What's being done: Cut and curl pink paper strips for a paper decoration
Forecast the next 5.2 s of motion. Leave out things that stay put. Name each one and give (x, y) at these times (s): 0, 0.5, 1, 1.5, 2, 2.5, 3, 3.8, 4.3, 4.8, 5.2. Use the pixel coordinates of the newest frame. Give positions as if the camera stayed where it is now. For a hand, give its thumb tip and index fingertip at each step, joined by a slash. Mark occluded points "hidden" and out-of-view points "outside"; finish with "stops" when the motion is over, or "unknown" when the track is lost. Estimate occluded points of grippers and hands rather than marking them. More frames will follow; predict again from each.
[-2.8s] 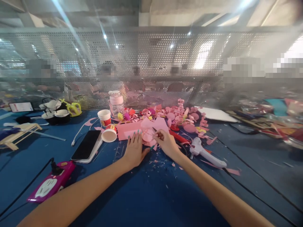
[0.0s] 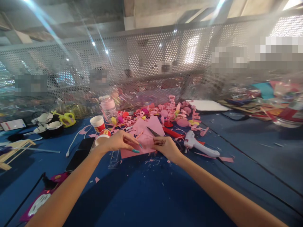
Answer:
folded pink paper sheet: (138, 147) (133, 141) (136, 134) (136, 137) (131, 132) (126, 140) (118, 137) (119, 138) (120, 140) stops
blue-handled scissors: (160, 139) (160, 139) (160, 139) (160, 139) (160, 137) (162, 138) (156, 132) (146, 143) stops
left hand: (135, 150)/(140, 144) (138, 141)/(140, 132) (134, 139)/(131, 117) (134, 138)/(136, 122) (138, 135)/(132, 118) (133, 134)/(134, 130) (125, 130)/(129, 124) (124, 131)/(129, 125) (126, 134)/(131, 128) stops
right hand: (148, 148)/(148, 143) (161, 129)/(158, 133) (153, 138)/(150, 139) (148, 143)/(145, 143) (165, 147)/(168, 141) (168, 144)/(169, 139) (159, 136)/(163, 132) (150, 147)/(148, 150) (146, 146)/(149, 151) stops

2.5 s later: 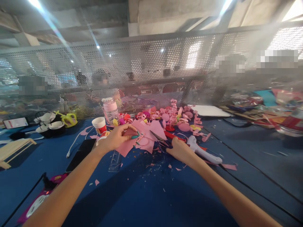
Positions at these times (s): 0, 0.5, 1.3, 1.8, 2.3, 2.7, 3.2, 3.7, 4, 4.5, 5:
folded pink paper sheet: (128, 143) (119, 139) (120, 140) (121, 143) (121, 144) (121, 144) (121, 144) (122, 145) stops
blue-handled scissors: (163, 142) (158, 136) (149, 146) (147, 146) (147, 146) (147, 147) stops
left hand: (135, 137)/(136, 133) (127, 133)/(131, 127) (126, 134)/(132, 128) (128, 137)/(134, 131) (128, 138)/(135, 132) (128, 137)/(135, 132) (128, 138)/(135, 133) (130, 138)/(136, 134) (130, 139)/(137, 135) stops
right hand: (169, 148)/(171, 143) (161, 141)/(164, 136) (152, 151)/(149, 154) (149, 150)/(150, 155) (148, 149)/(150, 156) (147, 150)/(150, 155) (148, 149)/(149, 155) (149, 150)/(150, 156) (148, 150)/(148, 154) (150, 152)/(147, 153) (150, 152)/(147, 152)

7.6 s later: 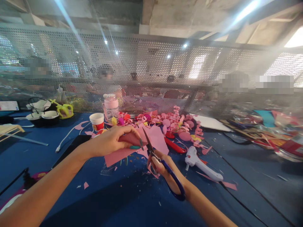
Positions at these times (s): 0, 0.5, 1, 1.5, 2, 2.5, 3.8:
left hand: (132, 145)/(140, 140) (132, 145)/(140, 140) (132, 144)/(140, 139) (132, 144)/(142, 138) (133, 144)/(141, 139) (132, 143)/(139, 140) (136, 149)/(143, 146)

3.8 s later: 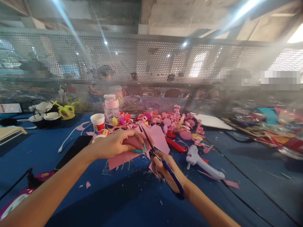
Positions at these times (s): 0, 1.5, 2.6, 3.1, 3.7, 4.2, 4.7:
folded pink paper sheet: (126, 154) (128, 154) (131, 156) (132, 158) (134, 158) (136, 140) (132, 148)
blue-handled scissors: (159, 159) (159, 159) (161, 161) (161, 159) (164, 159) (166, 153) (168, 156)
left hand: (137, 149)/(143, 145) (137, 148)/(143, 145) (137, 149)/(143, 146) (138, 150)/(144, 147) (138, 149)/(145, 146) (134, 142)/(139, 134) (148, 148)/(158, 140)
right hand: (153, 157)/(155, 166) (151, 156)/(155, 167) (158, 161)/(153, 169) (153, 157)/(155, 168) (155, 152)/(158, 165) (162, 149)/(166, 154) (164, 153)/(166, 151)

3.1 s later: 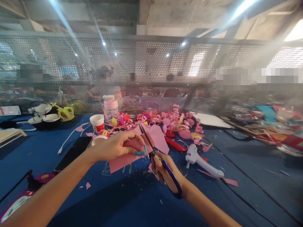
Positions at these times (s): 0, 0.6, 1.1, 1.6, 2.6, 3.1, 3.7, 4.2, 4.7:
folded pink paper sheet: hidden hidden (135, 140) (132, 150) stops
blue-handled scissors: (158, 158) (160, 158) (164, 152) (166, 155) (169, 165) stops
left hand: (137, 150)/(143, 146) (137, 149)/(144, 146) (133, 142)/(138, 134) (148, 147)/(158, 140) (148, 147)/(143, 138) (150, 142)/(158, 134) (133, 128)/(136, 132) (119, 134)/(120, 134) (150, 137)/(151, 132)
right hand: (152, 157)/(154, 167) (154, 151)/(157, 165) (162, 149)/(166, 154) (163, 152)/(166, 151) (152, 147)/(149, 142) (140, 141)/(140, 137) (143, 150)/(140, 153) unknown

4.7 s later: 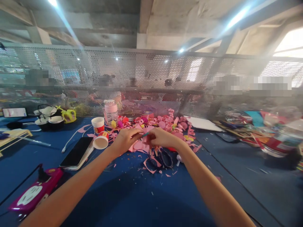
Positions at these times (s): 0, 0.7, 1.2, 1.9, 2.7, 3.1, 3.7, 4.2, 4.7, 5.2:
pink paper strip: (143, 136) (140, 130) (137, 128) (135, 130) (130, 119) (133, 119) (139, 130) (139, 129) (139, 129) (140, 125)
pink paper strip: hidden hidden hidden (142, 140) (147, 123) (140, 130) (144, 127) (145, 130) (146, 128) (144, 122)
left hand: (144, 136)/(145, 132) (138, 127)/(138, 129) (134, 125)/(132, 130) (143, 135)/(144, 120) (134, 126)/(132, 125) (134, 128)/(134, 129) (139, 133)/(136, 131) (140, 132)/(138, 126) (139, 131)/(139, 128) (139, 130)/(137, 126)
right hand: (151, 143)/(150, 146) (142, 143)/(141, 138) (138, 133)/(138, 134) (140, 129)/(137, 133) (144, 124)/(145, 127) (144, 124)/(144, 128) (139, 132)/(139, 133) (141, 129)/(139, 133) (141, 128)/(143, 130) (142, 127)/(145, 127)

